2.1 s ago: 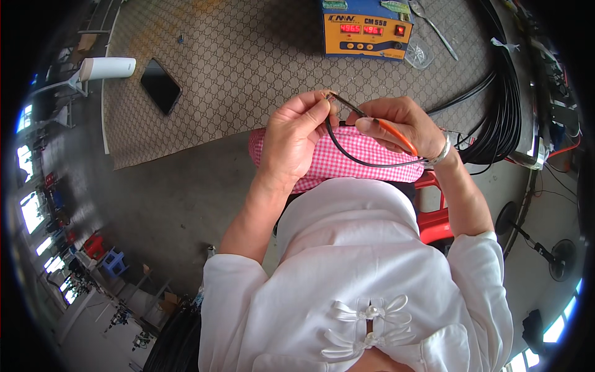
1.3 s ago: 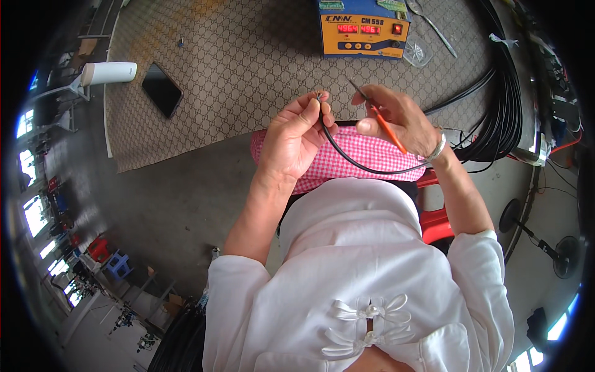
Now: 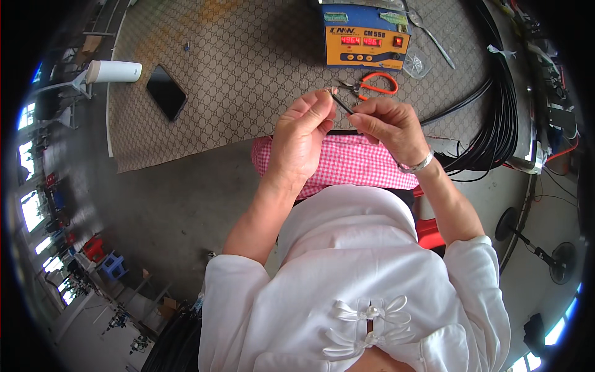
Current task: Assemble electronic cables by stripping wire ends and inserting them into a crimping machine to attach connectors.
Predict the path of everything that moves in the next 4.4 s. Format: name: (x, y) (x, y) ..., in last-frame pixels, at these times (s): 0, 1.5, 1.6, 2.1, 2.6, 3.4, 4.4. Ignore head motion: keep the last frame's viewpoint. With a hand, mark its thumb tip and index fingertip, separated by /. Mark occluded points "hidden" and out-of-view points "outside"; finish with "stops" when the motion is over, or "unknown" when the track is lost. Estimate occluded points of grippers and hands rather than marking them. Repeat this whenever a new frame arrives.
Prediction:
black cable: (348, 109) (369, 53) (367, 52) (442, 85) (455, 76) (451, 74) (381, 135)
left hand: (317, 94)/(328, 93) (319, 43)/(345, 48) (321, 42)/(345, 46) (329, 73)/(342, 71) (330, 89)/(339, 87) unknown
right hand: (356, 120)/(354, 120) (383, 62)/(380, 53) (382, 61)/(379, 53) (407, 1)/outside outside outside (372, 91)/(367, 89)

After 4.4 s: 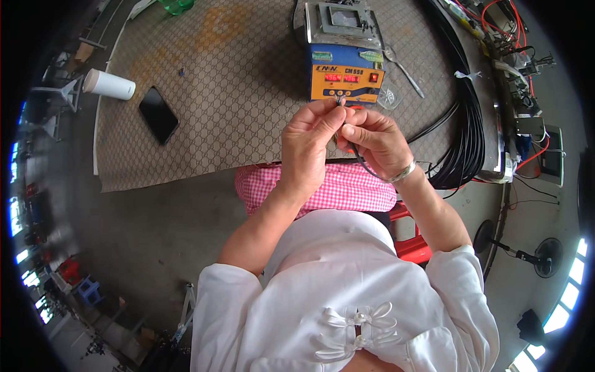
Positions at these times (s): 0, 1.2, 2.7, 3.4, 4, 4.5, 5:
orange-handled scissors: (355, 108) (345, 119) (372, 162) (375, 163) (372, 162) (370, 164) (339, 116)
black cable: (361, 160) (329, 189) (329, 196) (328, 198) (328, 197) (327, 196) (344, 196)
left hand: (336, 110)/(343, 100) (309, 142)/(318, 134) (318, 150)/(328, 144) (319, 153)/(329, 147) (318, 153)/(327, 147) (316, 153)/(326, 147) (313, 141)/(319, 134)
right hand: (352, 122)/(348, 121) (356, 130)/(350, 116) (358, 170)/(346, 162) (361, 174)/(350, 165) (358, 175)/(350, 161) (356, 173)/(351, 161) (336, 130)/(339, 121)

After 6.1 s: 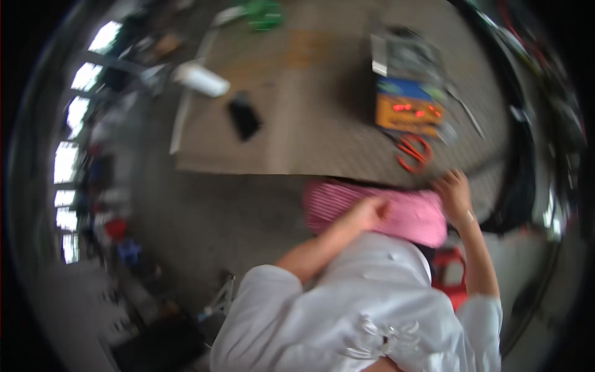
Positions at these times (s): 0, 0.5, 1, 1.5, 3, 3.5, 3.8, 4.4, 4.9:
black cable: hidden (407, 194) (396, 196) (402, 200) (398, 202) (400, 195) (406, 193) stops
left hand: (384, 196)/(387, 197) (364, 174)/(373, 178) (383, 180)/(384, 180) (387, 188)/(385, 189) (387, 197)/(391, 190) (388, 189)/(392, 185) (394, 184)/(398, 181) (396, 180)/(402, 180) (400, 184)/(403, 184)
right hand: (440, 189)/(437, 185) (465, 218)/(466, 212) (407, 201)/(409, 203) (415, 208)/(417, 208) (405, 210)/(405, 211) (402, 203)/(407, 203) (409, 195)/(414, 199) stops

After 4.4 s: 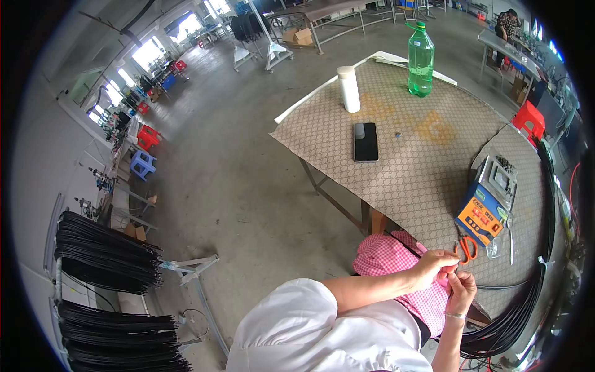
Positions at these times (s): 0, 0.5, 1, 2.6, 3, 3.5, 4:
left hand: (456, 258)/(458, 260) (457, 262)/(457, 264) (456, 264)/(456, 266) (450, 258)/(447, 266) (449, 257)/(449, 266) (451, 254)/(453, 265) (453, 266)/(456, 268)
right hand: (453, 275)/(458, 277) (453, 278)/(457, 280) (453, 280)/(457, 281) (448, 284)/(449, 284) stops

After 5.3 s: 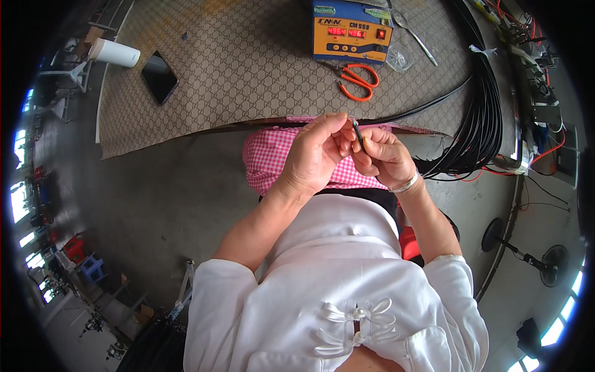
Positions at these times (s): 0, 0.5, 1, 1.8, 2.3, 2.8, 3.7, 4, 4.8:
black cable: (359, 138) (357, 136) (354, 138) (376, 113) (413, 64) (416, 64) (417, 56) (406, 19) outside
left hand: (335, 112)/(347, 125) (327, 110)/(343, 125) (331, 113)/(344, 128) (325, 114)/(339, 120) (316, 123)/(324, 122) (315, 123)/(323, 123) (318, 126)/(326, 126) (323, 125)/(330, 126) (321, 121)/(328, 122)
right hand: (369, 137)/(358, 147) (365, 142)/(363, 143) (363, 145)/(363, 145) (382, 123)/(383, 116) (424, 65)/(420, 64) (430, 65)/(424, 63) (428, 58)/(423, 55) (419, 24)/(415, 18) outside

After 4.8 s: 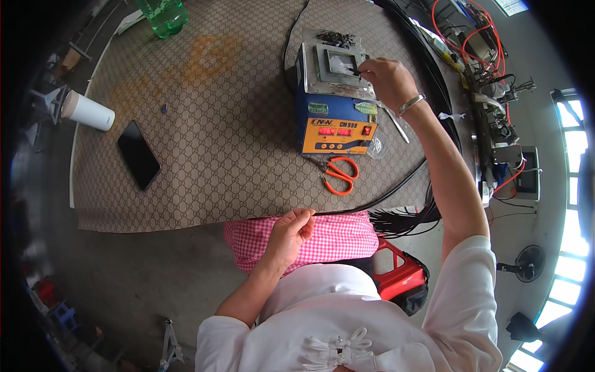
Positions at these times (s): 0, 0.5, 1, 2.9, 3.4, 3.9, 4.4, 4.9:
black cable: (355, 72) (356, 69) (353, 67) (363, 61) (362, 66) (357, 68) (364, 65) (400, 159)
right hand: (366, 71)/(363, 69) (367, 67)/(363, 66) (368, 63)/(362, 63) (372, 59)/(373, 57) (371, 60)/(369, 61) (370, 61)/(364, 62) (370, 61)/(371, 61) (374, 100)/(375, 93)

